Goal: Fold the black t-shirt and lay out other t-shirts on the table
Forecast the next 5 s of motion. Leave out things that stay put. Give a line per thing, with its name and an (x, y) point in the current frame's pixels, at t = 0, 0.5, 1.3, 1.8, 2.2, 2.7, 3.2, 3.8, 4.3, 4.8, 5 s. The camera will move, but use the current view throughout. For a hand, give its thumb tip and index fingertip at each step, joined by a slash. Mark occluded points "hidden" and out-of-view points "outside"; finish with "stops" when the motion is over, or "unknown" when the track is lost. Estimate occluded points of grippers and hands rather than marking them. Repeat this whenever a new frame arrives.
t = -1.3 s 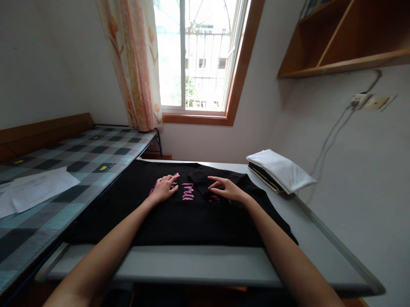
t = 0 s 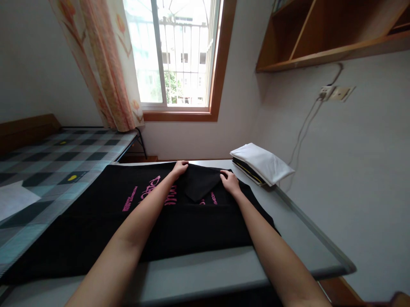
left hand: (188, 166)/(190, 162) (188, 170)/(188, 162) (190, 177)/(189, 173) (186, 177)/(188, 175) (186, 177)/(186, 174) (189, 180)/(192, 174) (190, 183)/(193, 174) (156, 171)/(155, 165) (134, 170)/(134, 168) (112, 172)/(116, 171) (108, 171)/(112, 169)
right hand: (221, 174)/(219, 171) (223, 167)/(222, 162) (222, 165)/(222, 164) (216, 188)/(211, 184) (210, 194)/(209, 192) (208, 186)/(208, 186) (200, 184)/(201, 174) (202, 184)/(203, 175) (206, 181)/(205, 175) (219, 166)/(215, 164) (220, 163)/(216, 162)

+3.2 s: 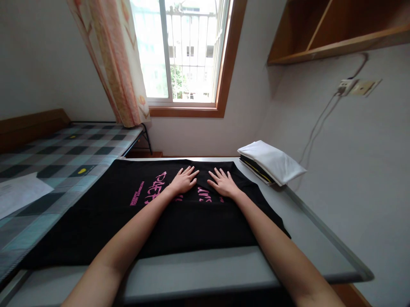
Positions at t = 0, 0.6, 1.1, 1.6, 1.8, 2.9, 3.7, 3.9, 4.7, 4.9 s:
black t-shirt with pink lettering: (170, 206) (173, 205) (173, 206) (174, 206) (172, 205) (171, 213) stops
left hand: (196, 180)/(199, 171) (162, 166)/(161, 161) (141, 165)/(140, 163) (119, 167)/(123, 165) (115, 165)/(120, 164) (81, 207)/(86, 205) (104, 208)/(114, 206) (111, 206)/(114, 206) unknown
right hand: (206, 181)/(208, 171) (208, 181)/(209, 172) (212, 178)/(212, 173) (226, 164)/(221, 161) (227, 160)/(223, 159) (244, 187)/(240, 184) (246, 187)/(242, 184) (238, 188)/(232, 182) (191, 194)/(189, 195) (195, 205)/(189, 202)

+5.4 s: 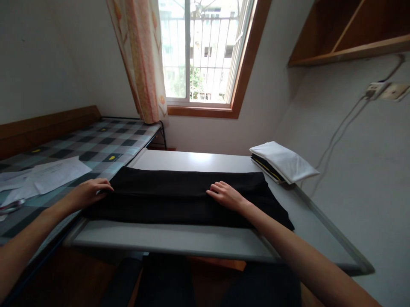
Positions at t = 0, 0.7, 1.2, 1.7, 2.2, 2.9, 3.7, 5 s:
left hand: (106, 193)/(112, 192) (170, 197)/(180, 192) (190, 197)/(196, 197) (169, 198)/(173, 199) (113, 195)/(116, 196) (199, 192)/(198, 179) (188, 186)/(187, 176) unknown
right hand: (213, 192)/(208, 191) (258, 188)/(250, 181) (260, 188)/(250, 184) (262, 189)/(253, 186) (261, 190)/(253, 188) (203, 181)/(205, 173) (241, 181)/(241, 177) (242, 198)/(243, 187)

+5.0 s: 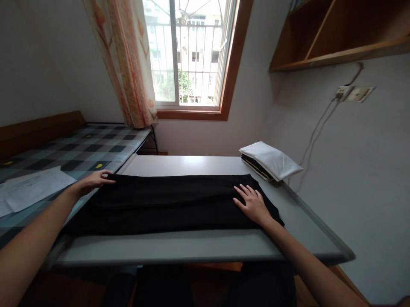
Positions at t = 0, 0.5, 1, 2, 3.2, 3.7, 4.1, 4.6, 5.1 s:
black t-shirt with pink lettering: (178, 203) (178, 203) (181, 200) (172, 185) (181, 184) (188, 183) (191, 182) stops

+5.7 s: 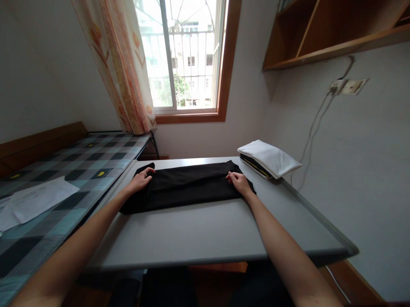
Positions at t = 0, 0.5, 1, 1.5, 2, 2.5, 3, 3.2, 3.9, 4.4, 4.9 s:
left hand: (152, 177)/(155, 175) (157, 185)/(156, 185) (156, 184)/(156, 183) (154, 184)/(156, 182) (150, 182)/(150, 181) (157, 175)/(157, 175) (168, 182)/(163, 175) (166, 183)/(163, 175) (166, 184)/(167, 181) (168, 184)/(167, 176) (167, 184)/(170, 183)

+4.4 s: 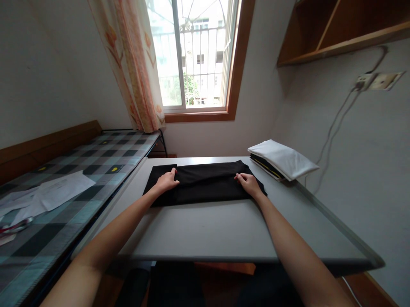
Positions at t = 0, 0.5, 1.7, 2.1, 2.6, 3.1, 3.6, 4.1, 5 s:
left hand: (177, 182)/(176, 174) (177, 182)/(179, 181) (184, 175)/(178, 167) (184, 177)/(178, 170) (177, 180)/(175, 172) (178, 178)/(177, 173) (183, 177)/(180, 173) (188, 177)/(181, 170) (184, 179)/(181, 176)

